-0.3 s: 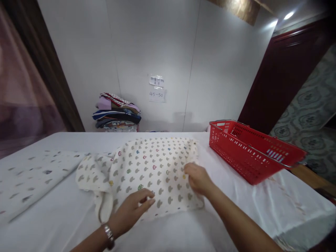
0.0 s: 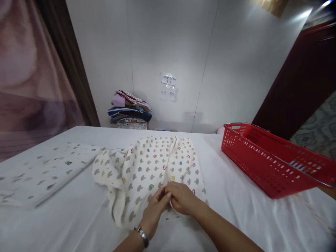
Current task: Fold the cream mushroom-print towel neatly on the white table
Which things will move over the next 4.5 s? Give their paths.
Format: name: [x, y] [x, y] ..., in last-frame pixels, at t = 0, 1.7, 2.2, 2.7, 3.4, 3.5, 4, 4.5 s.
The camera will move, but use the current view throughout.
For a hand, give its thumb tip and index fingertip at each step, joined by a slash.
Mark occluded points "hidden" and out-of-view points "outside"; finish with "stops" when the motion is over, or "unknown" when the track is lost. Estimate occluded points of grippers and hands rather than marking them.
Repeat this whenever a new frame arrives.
cream mushroom-print towel: [152, 175] [155, 179] [154, 178] [146, 177] [152, 177] [152, 177] [150, 175] [150, 171]
right hand: [171, 195]/[166, 197] [178, 130]/[179, 129] [173, 132]/[173, 131] [171, 183]/[168, 183] [169, 214]/[164, 197] [171, 215]/[165, 200] [174, 209]/[167, 196] [171, 208]/[167, 200]

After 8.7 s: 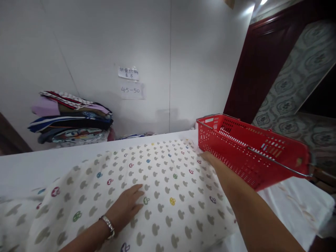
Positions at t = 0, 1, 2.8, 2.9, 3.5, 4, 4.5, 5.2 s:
cream mushroom-print towel: [144, 185] [142, 183] hidden [143, 205] [131, 206] [119, 205] [87, 227] [91, 241]
left hand: [139, 203]/[144, 194] [134, 194]/[136, 182] outside outside outside outside outside outside

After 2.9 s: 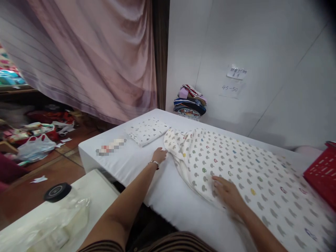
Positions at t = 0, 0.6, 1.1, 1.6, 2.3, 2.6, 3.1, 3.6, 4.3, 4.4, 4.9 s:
cream mushroom-print towel: [234, 167] [227, 161] [223, 155] [215, 152] [221, 158] [221, 159] [218, 158] [215, 158] [216, 157] [216, 154] [217, 151]
left hand: [167, 150]/[163, 148] [172, 152]/[169, 150] [170, 148]/[171, 149] [162, 138]/[160, 133] [175, 156]/[174, 156] [174, 155]/[173, 155] [167, 158]/[168, 158] [159, 151]/[160, 154] [167, 182]/[171, 182] [167, 182]/[172, 181] [168, 186]/[172, 184]
right hand: [218, 183]/[214, 177] [179, 163]/[178, 151] [182, 147]/[179, 146] [164, 160]/[161, 155] [178, 161]/[180, 155] [173, 162]/[173, 158] [168, 158]/[165, 156] [157, 162]/[154, 153] [187, 135]/[184, 135] [181, 132]/[181, 133] [171, 136]/[171, 134]

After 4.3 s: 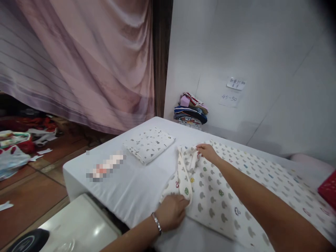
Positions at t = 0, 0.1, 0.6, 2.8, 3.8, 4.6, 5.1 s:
cream mushroom-print towel: [239, 178] [236, 173] [234, 168] [193, 161] [190, 162] [202, 159] [212, 170]
left hand: [183, 213]/[188, 212] [183, 213]/[187, 210] [182, 215]/[186, 213] [139, 164]/[141, 164] [141, 162]/[140, 165] [139, 161]/[138, 166] unknown
right hand: [198, 149]/[195, 149] [190, 145]/[189, 145] [177, 149]/[177, 147] [179, 115]/[179, 114] [165, 141]/[163, 141] [153, 170]/[152, 161] [174, 196]/[172, 183]

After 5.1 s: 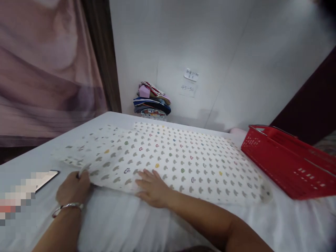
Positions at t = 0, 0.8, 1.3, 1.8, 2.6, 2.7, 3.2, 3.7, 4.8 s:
cream mushroom-print towel: [176, 157] [193, 166] [193, 165] [193, 164] [193, 164] [193, 165] [193, 167] [190, 162] [181, 162]
right hand: [139, 197]/[136, 183] [223, 209]/[216, 203] [205, 202]/[200, 200] [208, 196]/[202, 193] [208, 203]/[201, 203] [207, 201]/[201, 201] [205, 202]/[197, 199] [190, 194]/[183, 181] [163, 190]/[156, 188]

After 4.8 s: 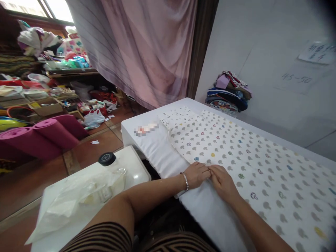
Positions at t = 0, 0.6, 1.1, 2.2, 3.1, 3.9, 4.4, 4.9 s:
cream mushroom-print towel: [244, 161] [247, 161] [248, 162] [247, 160] [246, 163] [246, 162] [247, 161] [250, 167]
left hand: [207, 176]/[207, 176] [197, 163]/[198, 163] [180, 150]/[184, 153] [181, 148]/[183, 149] [180, 149]/[180, 151] [182, 151]/[182, 154] [179, 152]/[183, 153] [177, 145]/[178, 148]
right hand: [213, 173]/[207, 167] [210, 174]/[206, 172] [205, 173]/[202, 171] unknown

